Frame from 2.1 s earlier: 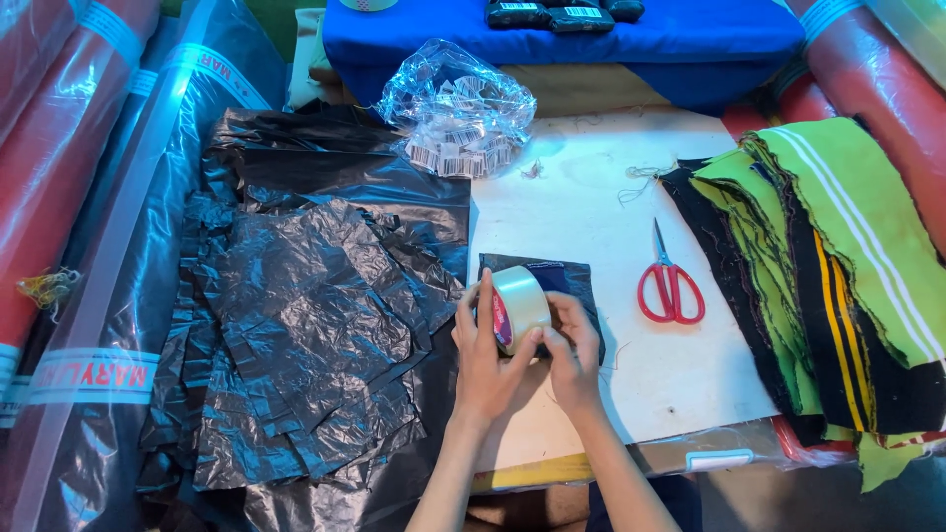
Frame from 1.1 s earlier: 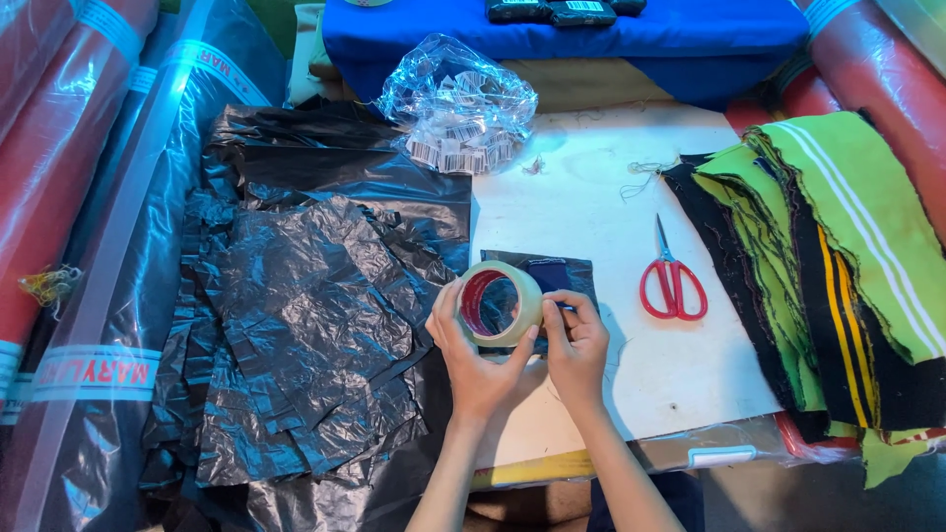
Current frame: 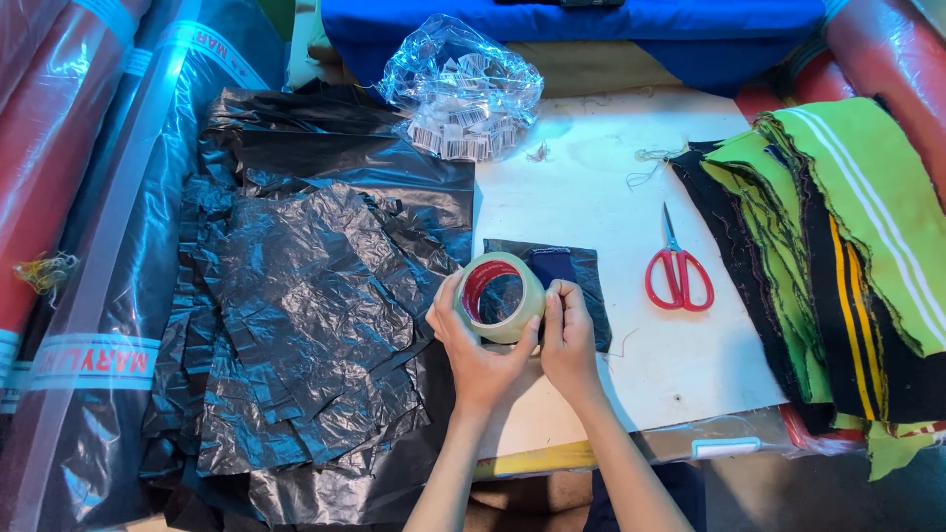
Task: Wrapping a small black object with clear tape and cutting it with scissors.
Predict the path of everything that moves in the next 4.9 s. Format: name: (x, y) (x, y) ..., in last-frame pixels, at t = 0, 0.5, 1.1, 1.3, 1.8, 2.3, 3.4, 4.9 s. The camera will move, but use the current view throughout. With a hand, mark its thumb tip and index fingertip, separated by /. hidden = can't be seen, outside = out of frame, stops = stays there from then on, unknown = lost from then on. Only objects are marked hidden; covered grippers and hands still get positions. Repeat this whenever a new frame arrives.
clear tape roll with red core: (500, 297) (498, 297) (500, 298) (504, 296) (505, 297) (508, 296) (494, 295) (532, 296)
left hand: (541, 319)/(462, 272) (538, 320)/(459, 275) (541, 318)/(466, 271) (544, 317)/(472, 265) (543, 317)/(473, 266) (550, 315)/(474, 262) (538, 311)/(470, 271) (573, 309)/(524, 237)
right hand: (559, 294)/(543, 301) (546, 296)/(538, 284) (553, 295)/(546, 296) (558, 296)/(551, 297) (560, 294)/(568, 273) (555, 289)/(554, 287) (530, 289)/(528, 275) (541, 258)/(542, 253)

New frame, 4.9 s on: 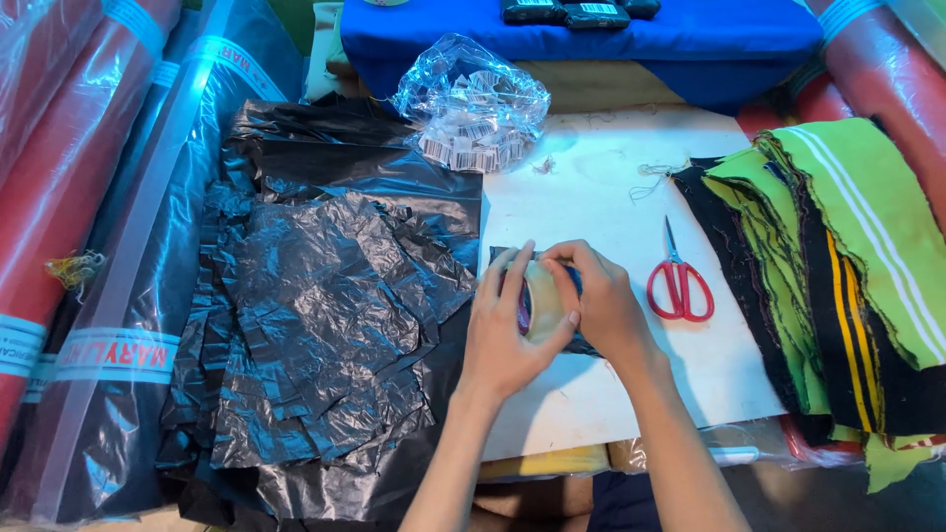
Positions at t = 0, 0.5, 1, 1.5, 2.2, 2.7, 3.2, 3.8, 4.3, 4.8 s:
clear tape roll with red core: (540, 300) (534, 309) (530, 315) (537, 322) (535, 321) (536, 321) (534, 321) (542, 322) (654, 334) (572, 316)
red-handled scissors: (677, 276) (677, 276) (677, 276) (677, 276) (677, 276) (677, 276) (677, 276) (677, 276) (689, 275) (639, 254)
strip of clear tape: hidden hidden hidden (540, 244) (537, 267) (523, 256) (528, 247) (539, 247) (669, 264) (573, 242)
left hand: (579, 313)/(532, 242) (539, 287)/(524, 267) (548, 297)/(528, 265) (545, 300)/(536, 282) (550, 305)/(536, 264) (550, 304)/(519, 269) (551, 302)/(536, 264) (577, 314)/(545, 253) (694, 345)/(672, 277) (609, 321)/(576, 253)
right hand: (549, 263)/(550, 258) (543, 255)/(545, 256) (541, 240)/(540, 239) (549, 226)/(548, 224) (556, 243)/(546, 267) (540, 252)/(538, 249) (546, 245)/(545, 247) (640, 263)/(652, 246) (672, 293)/(694, 295) (624, 258)/(615, 259)

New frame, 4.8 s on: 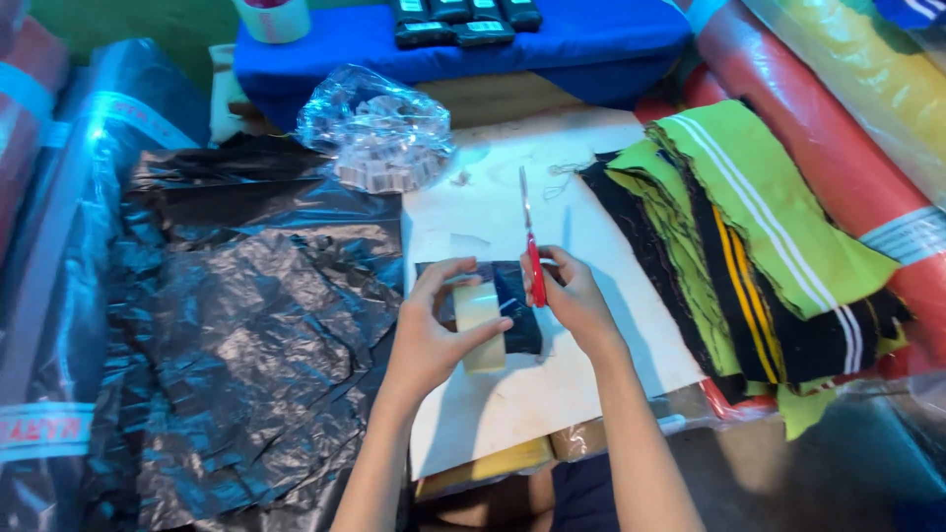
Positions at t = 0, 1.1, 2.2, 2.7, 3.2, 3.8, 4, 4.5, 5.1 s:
clear tape roll with red core: (477, 324) (431, 348) (430, 349) (429, 350) (436, 350) (475, 264) (461, 214) (451, 208) (451, 208)
red-handled scissors: (532, 254) (493, 307) (534, 259) (509, 262) stops
strip of clear tape: (469, 251) (423, 273) (398, 261) (382, 268) (391, 283) (373, 285) (401, 286) (431, 291) (452, 317)
left hand: (510, 323)/(476, 261) (452, 347)/(433, 281) (459, 356)/(401, 263) (455, 351)/(397, 263) (451, 349)/(386, 264) (399, 312)/(347, 283) (424, 311)/(383, 277) (440, 320)/(404, 293) (457, 333)/(426, 314)
right hand: (528, 258)/(523, 260) (506, 331)/(502, 300) (536, 274)/(554, 260) (433, 325)/(403, 331) (426, 317)/(410, 314) (470, 270)/(476, 269) (466, 247)/(465, 230) (462, 289)/(456, 288) (461, 319)/(466, 302)

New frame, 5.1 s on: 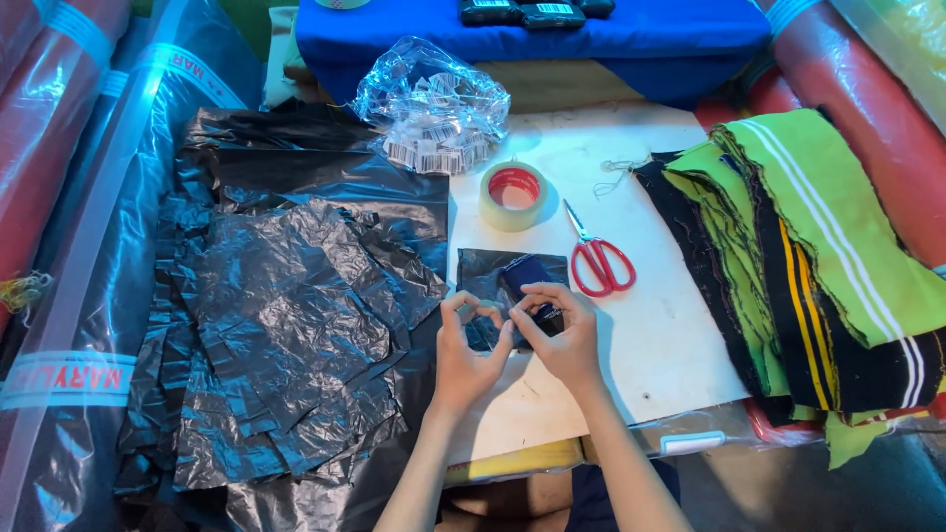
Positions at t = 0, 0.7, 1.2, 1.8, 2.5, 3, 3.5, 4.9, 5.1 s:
red-handled scissors: (594, 254) (594, 254) (594, 254) (594, 254) (594, 254) (594, 254) (594, 254) (553, 271) (501, 311)
strip of clear tape: (504, 307) (516, 299) (504, 301) (502, 301) (512, 300) (499, 293) (519, 288) (474, 263) (444, 258)
left hand: (507, 324)/(480, 301) (504, 308)/(451, 274) (487, 305)/(478, 310) (496, 312)/(473, 288) (504, 314)/(453, 262) (495, 310)/(436, 257) (518, 295)/(469, 256) (470, 275)/(467, 276) (450, 276)/(447, 278)
right hand: (513, 310)/(520, 293) (539, 297)/(534, 291) (523, 306)/(527, 299) (515, 307)/(523, 283) (527, 301)/(519, 308) (528, 298)/(518, 300) (543, 292)/(533, 295) (528, 290)/(536, 275) (490, 329)/(497, 311)

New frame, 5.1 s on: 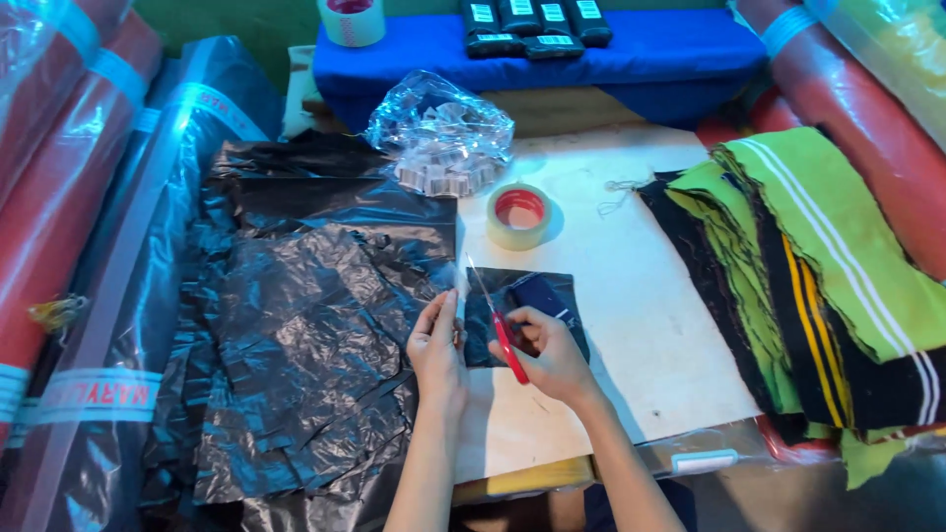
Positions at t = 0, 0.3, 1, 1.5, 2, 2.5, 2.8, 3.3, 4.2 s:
red-handled scissors: (500, 328) (503, 344) (514, 339) (514, 338) (517, 338) (518, 338) (516, 335) (516, 332) (520, 326)
strip of clear tape: (448, 276) (440, 279) (476, 281) (479, 283) (483, 284) (485, 283) (486, 281) (480, 280) (468, 279)
left hand: (454, 294)/(452, 295) (448, 290)/(446, 291) (475, 291)/(471, 291) (483, 294)/(475, 292) (484, 293)/(479, 294) (484, 292)/(479, 292) (485, 287)/(479, 287) (480, 285)/(476, 283) (451, 280)/(457, 286)
right hand: (493, 346)/(500, 328) (494, 360)/(501, 350) (504, 349)/(509, 346) (506, 346)/(510, 349) (508, 343)/(511, 347) (510, 343)/(510, 343) (509, 341)/(510, 344) (507, 339)/(508, 347) (515, 329)/(511, 342)

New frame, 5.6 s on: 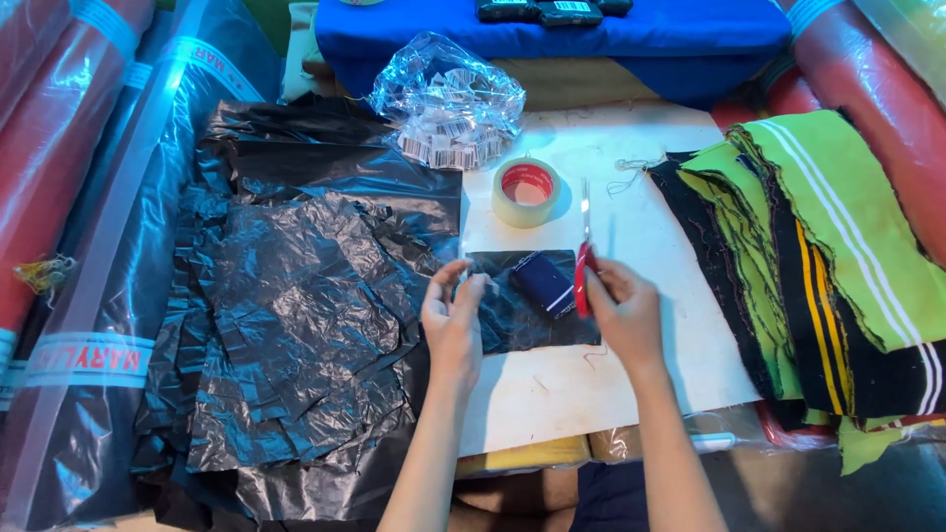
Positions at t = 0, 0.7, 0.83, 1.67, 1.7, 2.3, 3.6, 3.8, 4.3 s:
red-handled scissors: (584, 259) (605, 253) stops
strip of clear tape: (475, 270) (521, 296) stops
left hand: (480, 276)/(461, 263) (517, 303)/(498, 276) (523, 309)/(503, 278) (523, 312)/(507, 285) (523, 311)/(507, 285) (523, 310)/(512, 292) (518, 309)/(500, 274) stops
right hand: (582, 275)/(583, 267) (522, 305)/(525, 299) (536, 304)/(534, 304) (530, 305)/(530, 309) (531, 305)/(530, 309) (532, 303)/(530, 308) (529, 312)/(529, 310) (530, 311)/(528, 308) (533, 304)/(531, 304)

